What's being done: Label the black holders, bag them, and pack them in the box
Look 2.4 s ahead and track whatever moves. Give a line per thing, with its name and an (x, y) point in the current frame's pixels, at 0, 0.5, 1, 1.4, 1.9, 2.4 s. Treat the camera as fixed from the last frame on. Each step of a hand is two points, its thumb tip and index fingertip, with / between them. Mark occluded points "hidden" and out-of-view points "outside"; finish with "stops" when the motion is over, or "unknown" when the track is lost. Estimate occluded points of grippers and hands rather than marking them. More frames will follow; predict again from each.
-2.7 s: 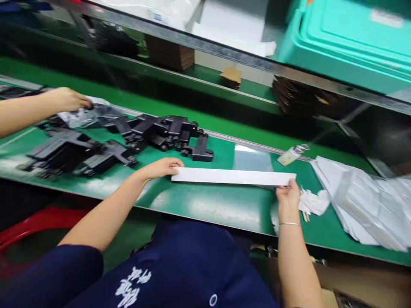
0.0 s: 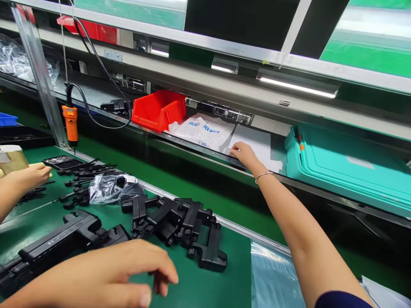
strip of printed labels: (270, 165) (281, 158) (293, 165) (291, 172) (284, 187) (278, 202)
right hand: (233, 150)/(233, 151) (344, 100)/(339, 107) outside outside (315, 137)/(302, 143) (253, 159)/(254, 161)

